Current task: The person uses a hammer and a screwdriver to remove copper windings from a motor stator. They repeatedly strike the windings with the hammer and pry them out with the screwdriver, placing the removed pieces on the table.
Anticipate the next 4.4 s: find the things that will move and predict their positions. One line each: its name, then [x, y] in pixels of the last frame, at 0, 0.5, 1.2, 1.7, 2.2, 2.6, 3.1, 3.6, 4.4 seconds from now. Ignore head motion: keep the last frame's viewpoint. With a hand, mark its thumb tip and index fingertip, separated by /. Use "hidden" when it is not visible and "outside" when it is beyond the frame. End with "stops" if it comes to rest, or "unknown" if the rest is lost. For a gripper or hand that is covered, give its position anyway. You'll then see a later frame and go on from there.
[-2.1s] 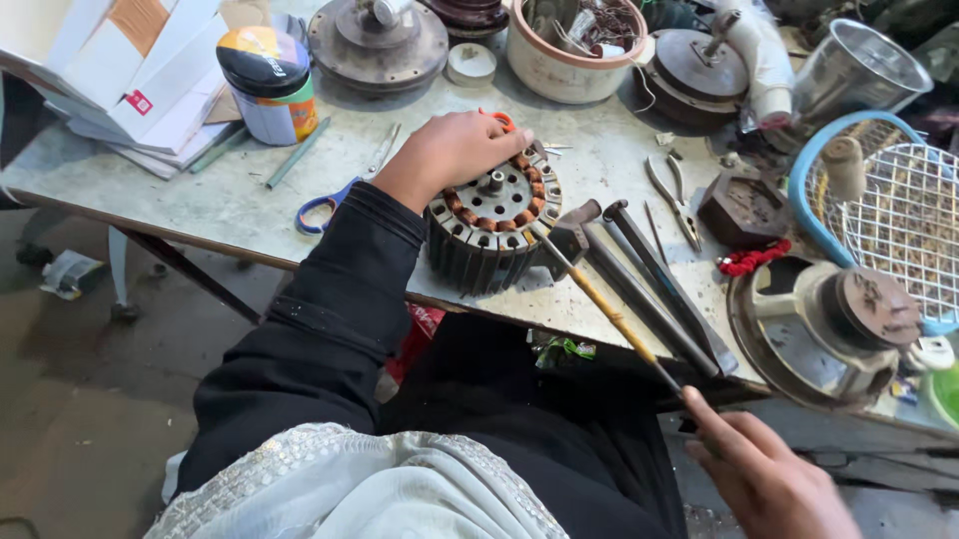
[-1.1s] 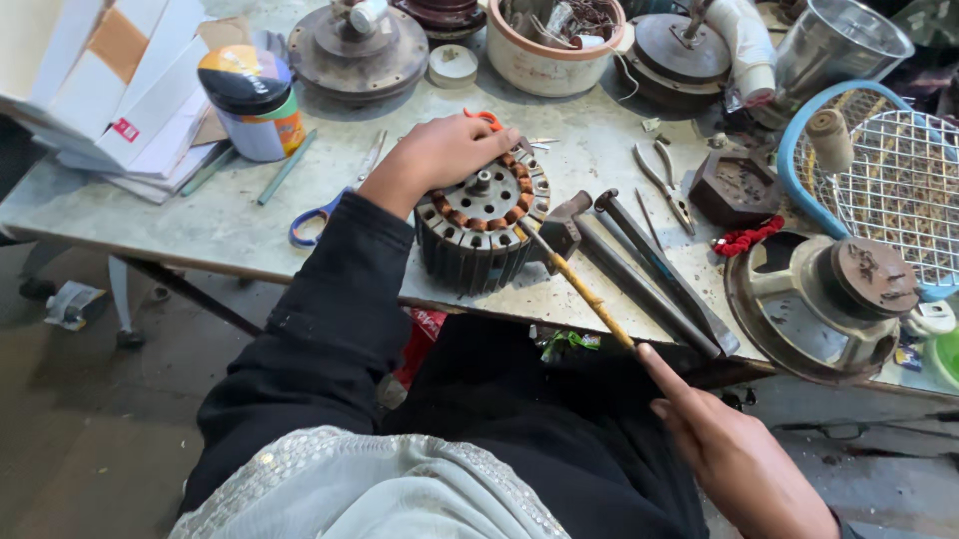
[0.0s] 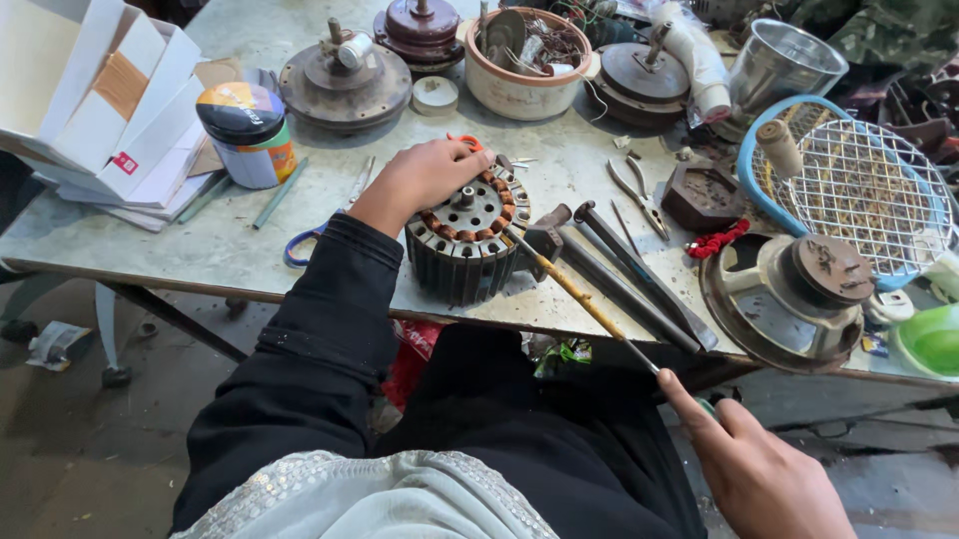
long screwdriver with green handle and yellow-wrapped shaft: [614, 329] [602, 327] [603, 329] [632, 338] [698, 301] [601, 338] [619, 328] [599, 309] [629, 331]
right hand: [703, 445]/[667, 370] [677, 423]/[651, 380] [664, 416]/[641, 365] [731, 463]/[711, 387] [707, 430]/[715, 370] [666, 434]/[660, 370] [693, 440]/[673, 373] [653, 401]/[646, 347] [710, 441]/[687, 366]

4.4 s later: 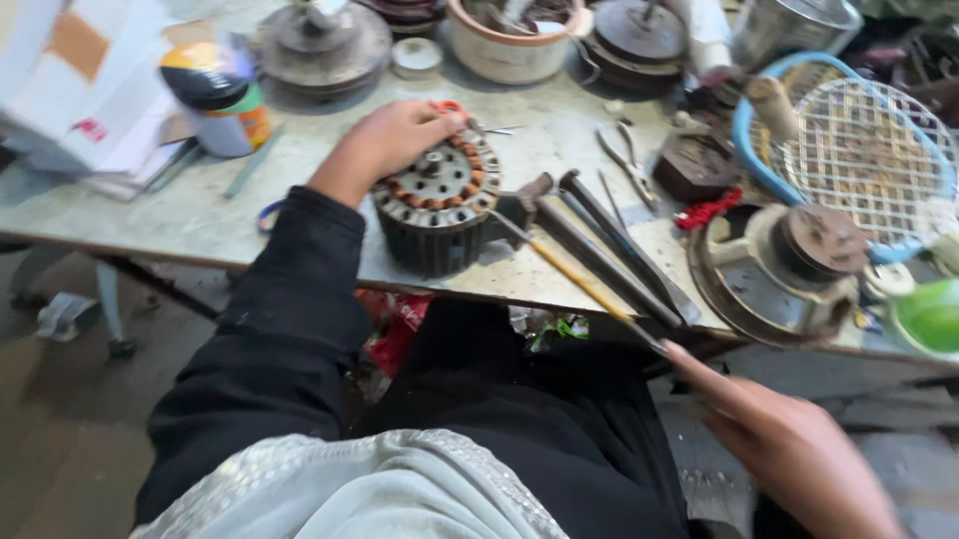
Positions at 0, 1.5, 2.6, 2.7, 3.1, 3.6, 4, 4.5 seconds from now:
long screwdriver with green handle and yellow-wrapped shaft: [611, 307] [601, 187] stops
round stator with copper windings and shaft: [435, 172] [440, 168] [417, 149] [428, 160] [432, 162] [429, 172] [398, 134] [352, 178]
left hand: [460, 121]/[446, 130] [454, 241]/[383, 128] [405, 185]/[382, 134] [431, 217]/[390, 143] [447, 234]/[412, 156] [453, 244]/[431, 115] [409, 181]/[366, 74] [234, 217]/[363, 146]
right hand: [697, 422]/[676, 344] [600, 279]/[604, 243] [600, 280]/[602, 244] [608, 275]/[610, 240] [611, 172]/[616, 164] [572, 232]/[579, 192] [560, 255]/[555, 228] [559, 254]/[555, 230]

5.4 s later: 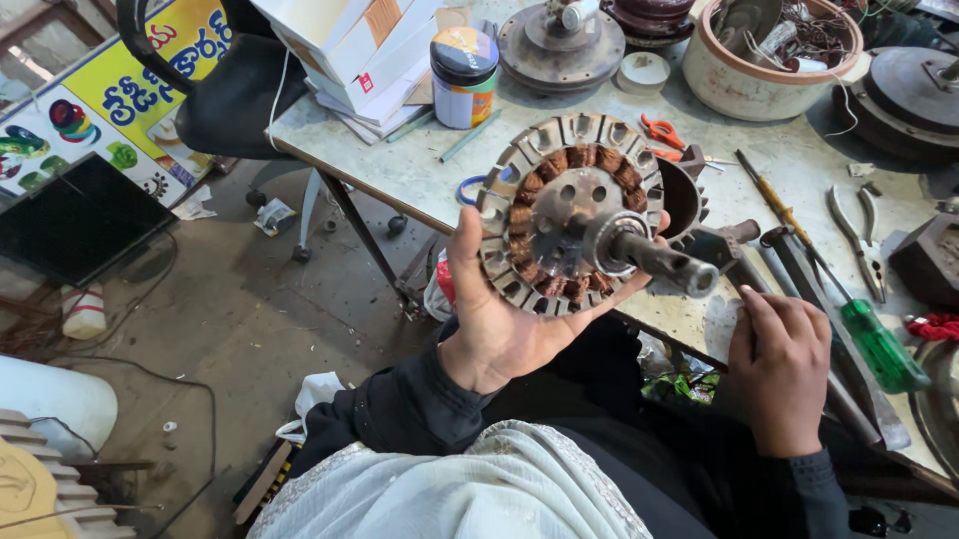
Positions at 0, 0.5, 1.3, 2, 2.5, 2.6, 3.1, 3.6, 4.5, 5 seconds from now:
long screwdriver with green handle and yellow-wrapped shaft: [821, 262] [821, 262] [821, 262] [821, 262] [821, 262] [821, 262] [800, 258] outside [843, 424] [852, 439]
round stator with copper windings and shaft: [569, 214] [583, 217] [617, 137] [626, 177] [644, 194] [661, 202] [650, 211] [658, 204] [667, 212] [667, 214]
dark ribbed motor housing: [667, 210] [667, 210] [667, 210] [667, 210] [672, 268] [675, 279] [642, 285] stops
left hand: [459, 203]/[604, 178] [465, 199]/[610, 174] [593, 177]/[607, 104] [666, 218]/[633, 91] [651, 263]/[623, 140] [675, 268]/[629, 150] [669, 277]/[630, 154] [681, 240]/[636, 137] [714, 183]/[721, 182] [717, 184]/[727, 187]
right hand: [744, 313]/[746, 296] [745, 314]/[744, 293] [740, 322]/[743, 297] [740, 320]/[745, 296] [755, 326]/[761, 301] [797, 322]/[809, 300] [847, 340]/[866, 314] outside outside outside

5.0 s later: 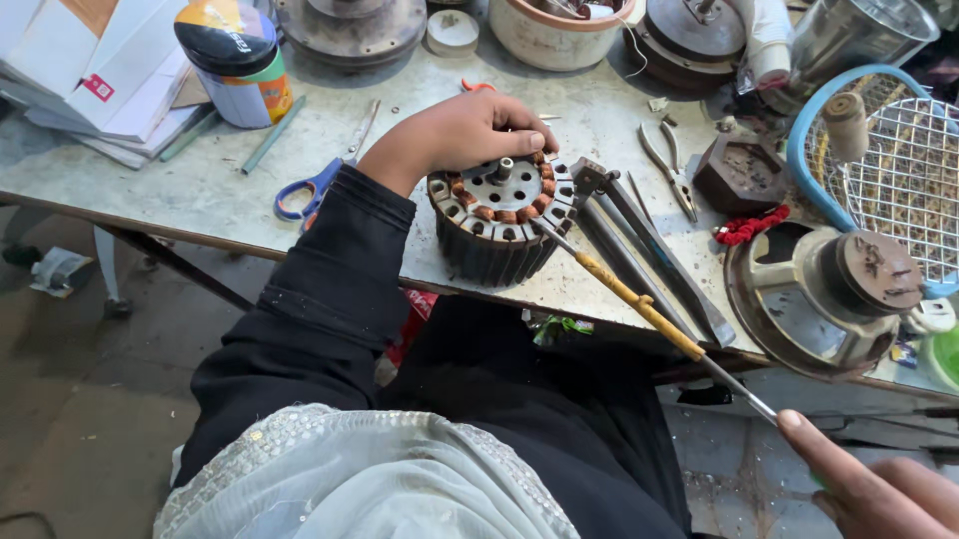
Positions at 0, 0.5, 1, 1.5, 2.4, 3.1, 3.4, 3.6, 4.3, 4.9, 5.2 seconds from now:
long screwdriver with green handle and yellow-wrapped shaft: [692, 350] [670, 365] [670, 363] [632, 349] [603, 351] [618, 357] [623, 350] [622, 353] [640, 356] [677, 338] [709, 326]
blue-handled scissors: [319, 184] [319, 184] [319, 184] [319, 184] [319, 184] [319, 184] [319, 184] [319, 184] [276, 177] [290, 170] [290, 170]
small copper coil piece: hidden hidden hidden [522, 217] [522, 217] [519, 203] [530, 189] [472, 172] [357, 138] [365, 146] [369, 151]
left hand: [540, 144]/[551, 144] [539, 142]/[550, 142] [539, 143]/[550, 142] [538, 141]/[548, 140] [543, 171]/[534, 155] [529, 210]/[514, 197] [539, 199]/[526, 189] [494, 159]/[495, 152] [373, 143]/[366, 137] [431, 112]/[419, 98] [539, 129]/[518, 128]
right hand: [817, 486]/[786, 423] [780, 486]/[750, 425] [742, 469]/[715, 411] [685, 446]/[688, 396] [638, 449]/[647, 400] [644, 461]/[658, 412] [646, 458]/[661, 410] [647, 458]/[660, 410] [673, 462]/[684, 409] [751, 456]/[748, 392] [850, 466]/[797, 388]

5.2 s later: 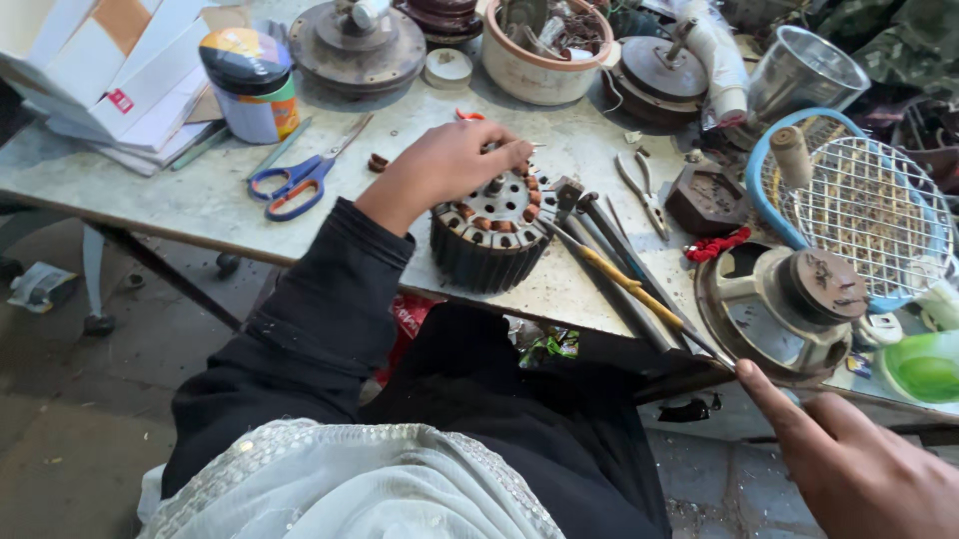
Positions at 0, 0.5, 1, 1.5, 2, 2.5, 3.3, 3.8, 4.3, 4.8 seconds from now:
long screwdriver with green handle and yellow-wrapped shaft: [674, 322] [642, 306] [598, 337] [574, 329] [592, 320] [571, 296] [611, 328] [621, 336] [612, 336] [614, 331]
small copper coil piece: [530, 213] [530, 213] [525, 228] [528, 223] [520, 217] [524, 217] [515, 220] [512, 210] [502, 209] [502, 200]
left hand: [527, 145]/[509, 146] [517, 159]/[515, 154] [518, 162]/[517, 158] [512, 161]/[513, 155] [509, 159]/[506, 154] [506, 162]/[508, 159] [533, 249]/[513, 206] [533, 224]/[510, 215] [521, 219]/[498, 217] [525, 215]/[507, 205]
right hand: [797, 446]/[750, 376] [726, 398]/[712, 346] [622, 413]/[633, 376] [585, 411]/[601, 375] [619, 413]/[632, 366] [598, 393]/[611, 346] [664, 425]/[666, 368] [672, 444]/[676, 380] [661, 444]/[664, 377] [658, 439]/[664, 371]

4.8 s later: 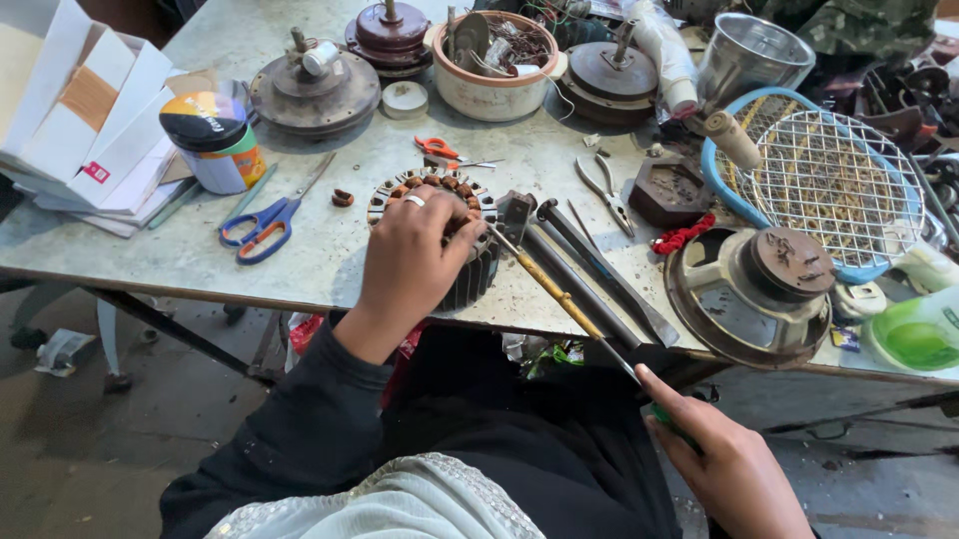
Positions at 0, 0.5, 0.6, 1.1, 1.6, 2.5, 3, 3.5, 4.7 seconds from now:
small copper coil piece: [468, 217] [481, 216] [481, 216] hidden hidden [488, 203] [479, 213] [481, 208] [335, 195]
left hand: [480, 227]/[463, 220] [490, 223]/[468, 218] [494, 225]/[472, 221] [485, 219]/[468, 208] [495, 225]/[472, 222] [484, 225]/[489, 198] [475, 223]/[483, 212] [478, 215]/[464, 205] [354, 201]/[336, 200]
right hand: [646, 432]/[643, 363] [644, 428]/[641, 357] [642, 426]/[639, 356] [640, 430]/[634, 357] [643, 429]/[633, 357] [641, 424]/[634, 354] [639, 422]/[635, 357] [637, 421]/[632, 355] [629, 412]/[627, 351]

